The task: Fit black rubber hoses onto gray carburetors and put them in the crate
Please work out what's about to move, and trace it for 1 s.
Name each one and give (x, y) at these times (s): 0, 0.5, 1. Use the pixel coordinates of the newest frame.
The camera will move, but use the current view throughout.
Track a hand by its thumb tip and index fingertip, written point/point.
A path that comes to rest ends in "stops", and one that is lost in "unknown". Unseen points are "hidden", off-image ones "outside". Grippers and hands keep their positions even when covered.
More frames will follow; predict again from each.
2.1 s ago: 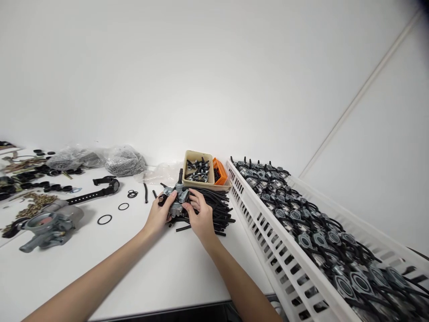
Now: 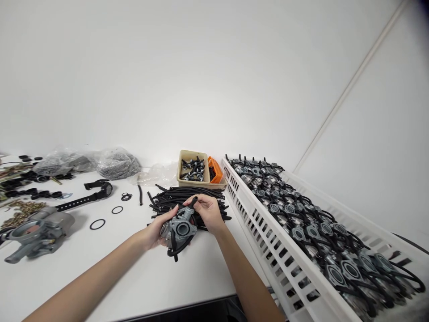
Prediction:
gray carburetor with black hoses: (180, 230) (176, 201) (203, 193)
left hand: (181, 204)/(191, 224) (168, 195)/(175, 202) (169, 198)/(172, 181)
right hand: (192, 201)/(186, 204) (182, 211)/(189, 182) (201, 212)/(221, 184)

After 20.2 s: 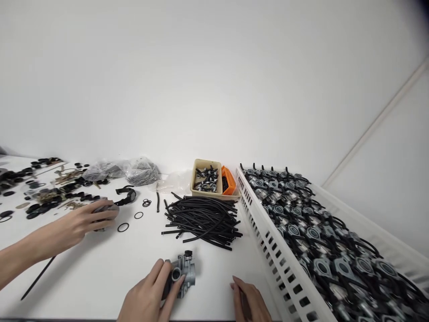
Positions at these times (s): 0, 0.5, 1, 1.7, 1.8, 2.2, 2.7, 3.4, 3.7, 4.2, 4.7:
gray carburetor: (181, 272) (183, 273) (181, 273) (182, 273) (182, 272) (181, 269) (164, 252) (162, 258) (158, 257) stops
metal cap with black rubber elbow: hidden hidden hidden hidden hidden (207, 177) (226, 166) (159, 220) (156, 222) stops
left hand: (177, 281)/(174, 272) (188, 288)/(181, 249) (186, 279)/(181, 251) (185, 289)/(185, 254) (184, 289)/(184, 253) (184, 280)/(181, 253) (162, 247)/(163, 235) (163, 249)/(165, 241) (158, 248)/(163, 245) (159, 247)/(162, 251) (159, 246)/(164, 247)

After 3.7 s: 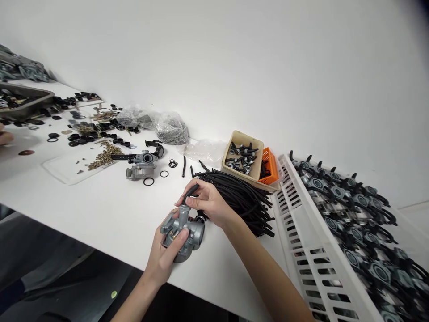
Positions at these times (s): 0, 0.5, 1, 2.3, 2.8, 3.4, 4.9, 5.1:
left hand: (186, 225)/(189, 219) (187, 224)/(187, 226) (187, 223)/(190, 223) (185, 222)/(189, 222) (184, 223)/(187, 221) (184, 222)/(187, 215) (187, 220)/(189, 211) (187, 219)/(188, 208)
right hand: (183, 201)/(185, 196) (181, 201)/(185, 196) (180, 201)/(185, 195) (175, 206)/(177, 202) (185, 202)/(174, 203) (183, 209)/(176, 203) (178, 214)/(175, 204) (176, 213)/(175, 204)

